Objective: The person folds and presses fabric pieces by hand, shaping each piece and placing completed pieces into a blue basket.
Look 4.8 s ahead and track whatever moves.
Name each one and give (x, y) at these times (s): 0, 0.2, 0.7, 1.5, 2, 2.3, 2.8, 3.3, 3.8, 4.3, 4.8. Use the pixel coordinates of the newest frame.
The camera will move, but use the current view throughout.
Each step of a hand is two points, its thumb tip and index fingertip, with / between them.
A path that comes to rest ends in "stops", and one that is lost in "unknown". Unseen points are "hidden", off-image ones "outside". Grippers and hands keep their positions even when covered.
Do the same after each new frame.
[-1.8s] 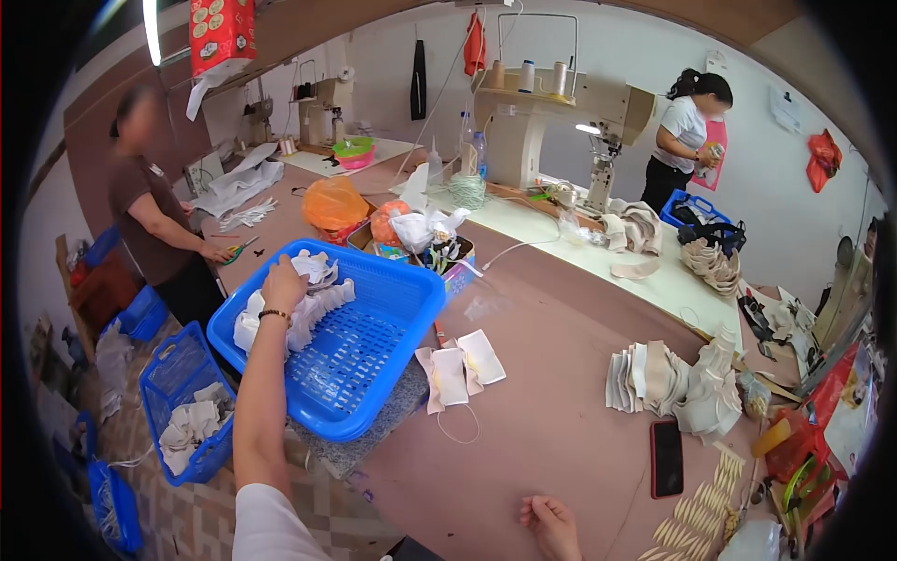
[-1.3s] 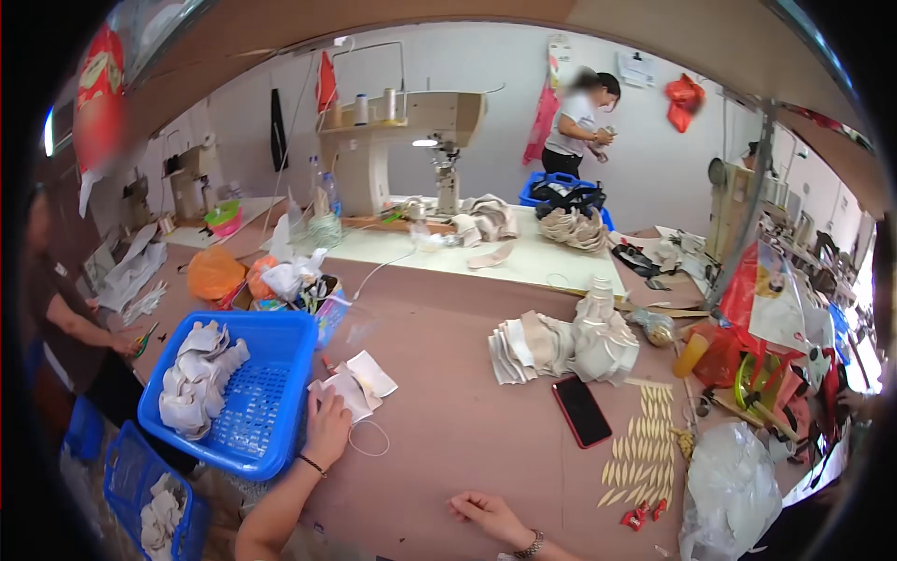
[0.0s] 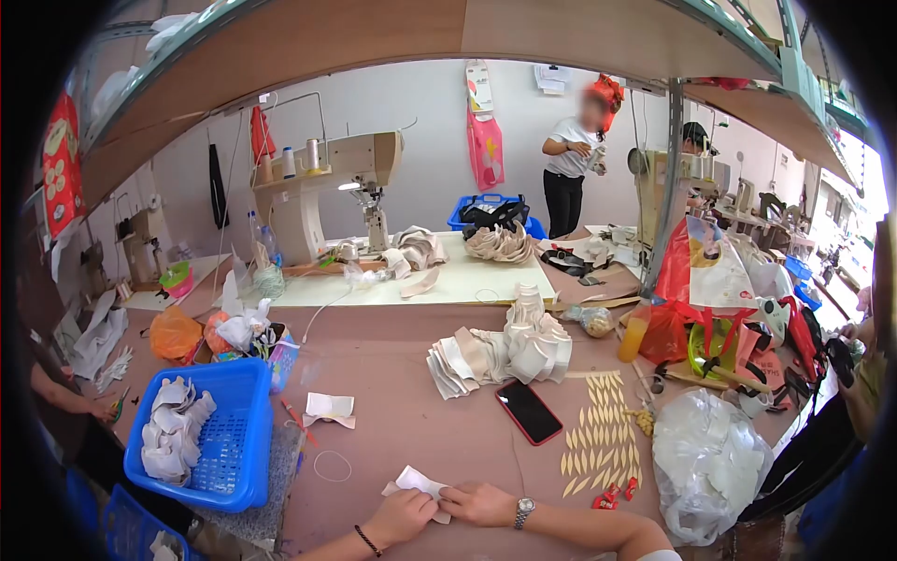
white and beige fabric piece: (421, 488) (423, 495) (447, 491) (459, 493) (456, 488) (440, 485) (429, 471) (443, 473) stops
left hand: (429, 513)/(427, 510) (436, 516)/(433, 512) (444, 501)/(444, 498) (450, 496)/(452, 490) (452, 498)/(449, 489) (450, 499)/(454, 491) (458, 499)/(459, 495) (447, 493)/(446, 488) (442, 482)/(442, 479) (433, 484)/(434, 480) (428, 483)/(429, 479)
right hand: (457, 512)/(447, 504) (457, 515)/(452, 508) (464, 511)/(463, 504) (462, 497)/(476, 504) (478, 504)/(472, 494) (475, 504)/(469, 501) (467, 520)/(461, 506) (461, 519)/(457, 501) (457, 516)/(453, 497) (453, 512)/(446, 493) (447, 509)/(441, 492)

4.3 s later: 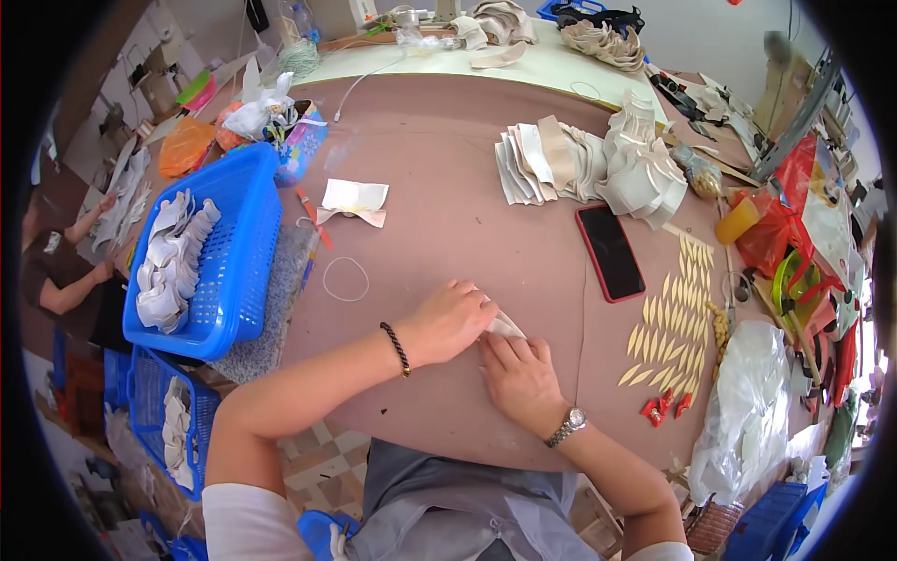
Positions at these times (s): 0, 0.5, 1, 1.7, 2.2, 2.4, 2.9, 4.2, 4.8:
white and beige fabric piece: (502, 324) (496, 318) (490, 318) (480, 413) (485, 361) (484, 345) (478, 340) (471, 336) (470, 336)
left hand: (471, 324)/(474, 319) (465, 320)/(467, 314) (468, 335)/(467, 319) (463, 427)/(462, 412) (475, 385)/(466, 372) (468, 363)/(466, 349) (461, 358)/(460, 348) (442, 344)/(442, 331) (440, 341)/(436, 329)
right hand: (487, 371)/(485, 343) (480, 365)/(479, 339) (492, 359)/(484, 343) (504, 445)/(491, 381) (518, 381)/(546, 325) (501, 392)/(490, 378) (485, 384)/(478, 366) (466, 379)/(458, 356) (456, 381)/(454, 355)

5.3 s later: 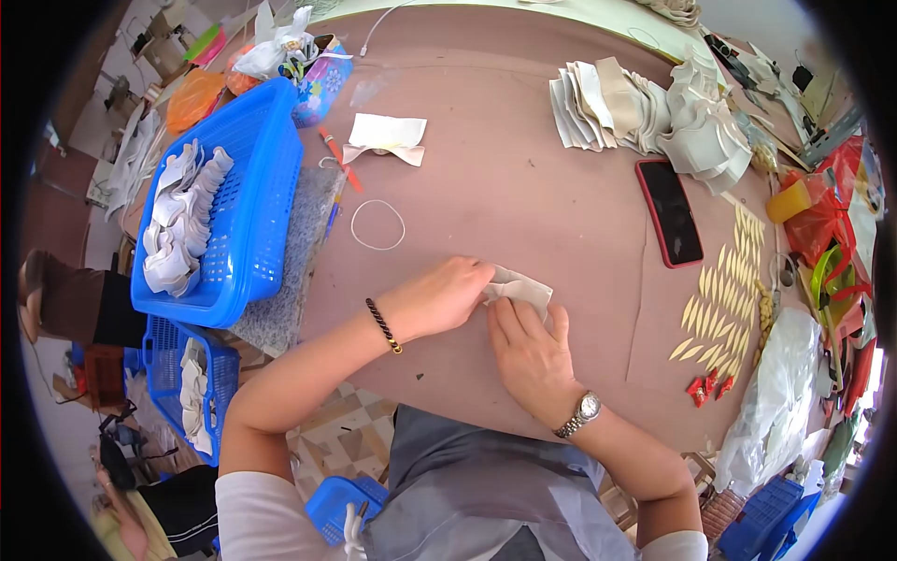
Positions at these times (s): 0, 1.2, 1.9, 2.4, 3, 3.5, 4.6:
white and beige fabric piece: (516, 290) (500, 280) (498, 281) (503, 283) (499, 332) (505, 325) (484, 312)
left hand: (481, 298)/(476, 286) (467, 287)/(456, 276) (446, 312)/(449, 292) (475, 307)/(494, 295) (485, 354)/(500, 345) (491, 343)/(503, 336) (450, 324)/(466, 301)
right hand: (506, 344)/(500, 310) (487, 334)/(487, 297) (485, 332)/(482, 295) (526, 309)/(518, 296) (516, 332)/(539, 310) (517, 311)/(529, 297) (539, 319)/(532, 322)

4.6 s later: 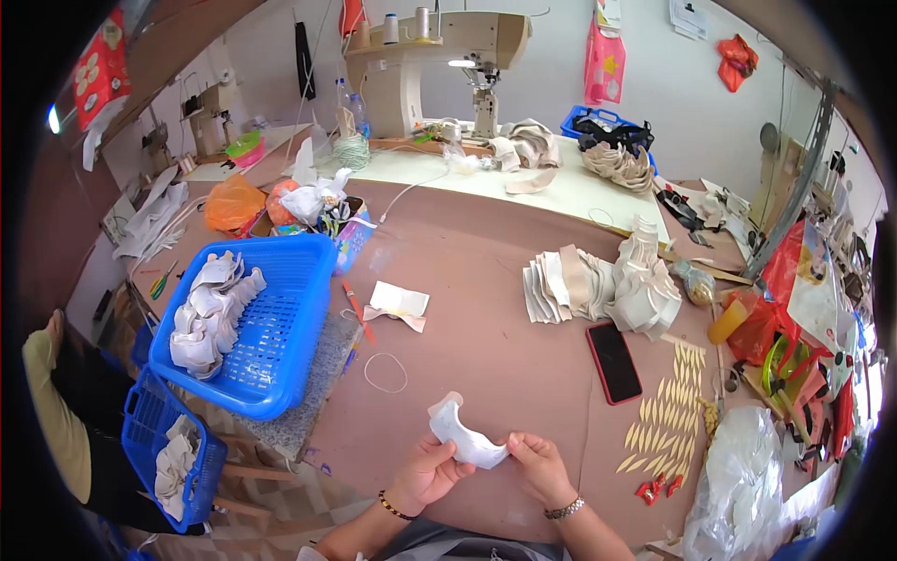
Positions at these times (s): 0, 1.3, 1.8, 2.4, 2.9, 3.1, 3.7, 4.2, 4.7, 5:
white and beige fabric piece: (467, 438) (186, 287) (211, 296) hidden hidden hidden hidden hidden hidden hidden
white and beige fabric piece: (397, 304) (397, 304) (397, 304) (415, 302) (499, 444) (500, 435) (493, 430) (511, 438) stops
left hand: (443, 443)/(455, 429) (169, 289)/(168, 288) (200, 287)/(187, 281) (417, 319)/(417, 322) (485, 445)/(482, 444) (486, 440)/(484, 438) (505, 456)/(506, 455) (513, 450)/(511, 449) (518, 446)/(522, 440) (517, 446)/(522, 437)
right hand: (505, 443)/(500, 445) (490, 432)/(484, 433) (480, 438)/(473, 444) (480, 456)/(479, 446) (515, 453)/(495, 437) (517, 449)/(499, 433) (519, 465)/(512, 455) (530, 464)/(525, 454) (533, 457)/(539, 456) (528, 451)/(531, 466)

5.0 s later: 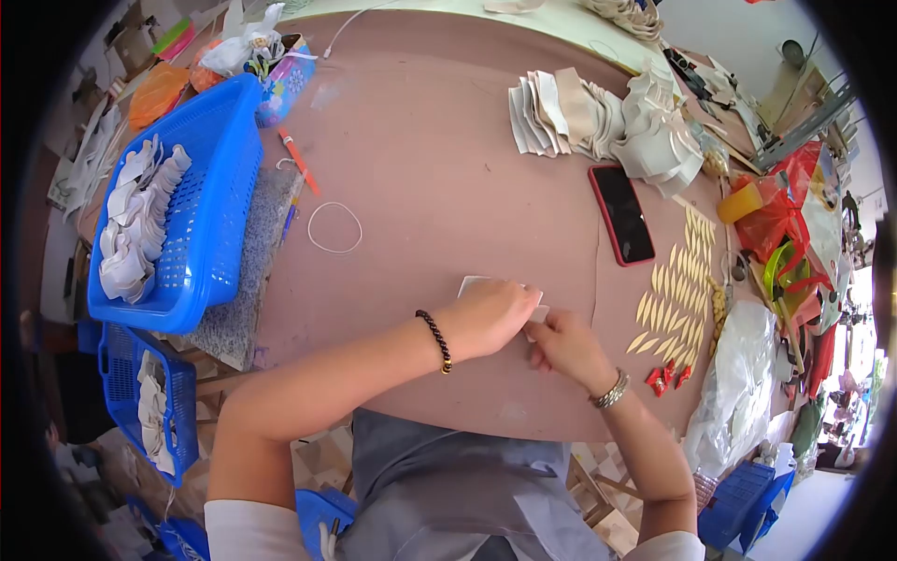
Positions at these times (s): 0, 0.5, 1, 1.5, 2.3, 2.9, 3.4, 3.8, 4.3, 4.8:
white and beige fabric piece: (512, 300) (512, 304) (512, 297) (511, 296) (505, 302) (522, 286) stops
left hand: (513, 316)/(519, 304) (511, 317)/(520, 304) (516, 317)/(521, 304) (516, 316)/(517, 303) (519, 318)/(524, 307) (503, 306)/(510, 298) (510, 309)/(513, 300) (495, 298)/(498, 293) (484, 297)/(494, 286) (484, 302)/(490, 287)
right hand: (526, 323)/(530, 342) (532, 324)/(546, 341) (549, 344)/(535, 331) (542, 336)/(540, 328) (547, 353)/(535, 332) (538, 347)/(531, 323) (530, 346)/(525, 324) (529, 340)/(524, 316) (523, 337)/(515, 315) (521, 335)/(511, 314)

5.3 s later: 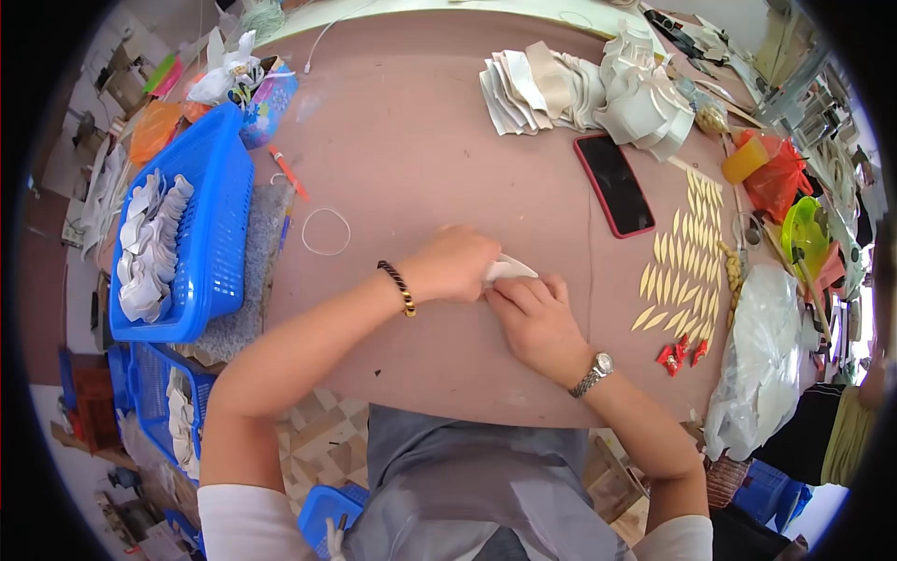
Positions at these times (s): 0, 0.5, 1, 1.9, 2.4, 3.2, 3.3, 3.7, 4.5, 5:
white and beige fabric piece: (506, 269) (482, 344) (479, 351) (476, 290) (468, 289) (469, 287) (469, 287) (475, 291) (460, 289) (466, 290)
left hand: (479, 291)/(483, 268) (473, 377)/(487, 348) (460, 375)/(449, 362) (456, 310)/(453, 300) (440, 304)/(440, 296) (456, 314)/(449, 293) (456, 313)/(448, 295) (455, 298)/(453, 288) (434, 308)/(437, 298) (434, 300)/(433, 289)
right hand: (509, 316)/(493, 296) (503, 377)/(479, 337) (507, 381)/(484, 342) (480, 344)/(467, 317) (481, 342)/(466, 316) (486, 332)/(476, 319) (485, 332)/(476, 321) (484, 334)/(468, 319) (478, 333)/(455, 319) (471, 341)/(452, 321)

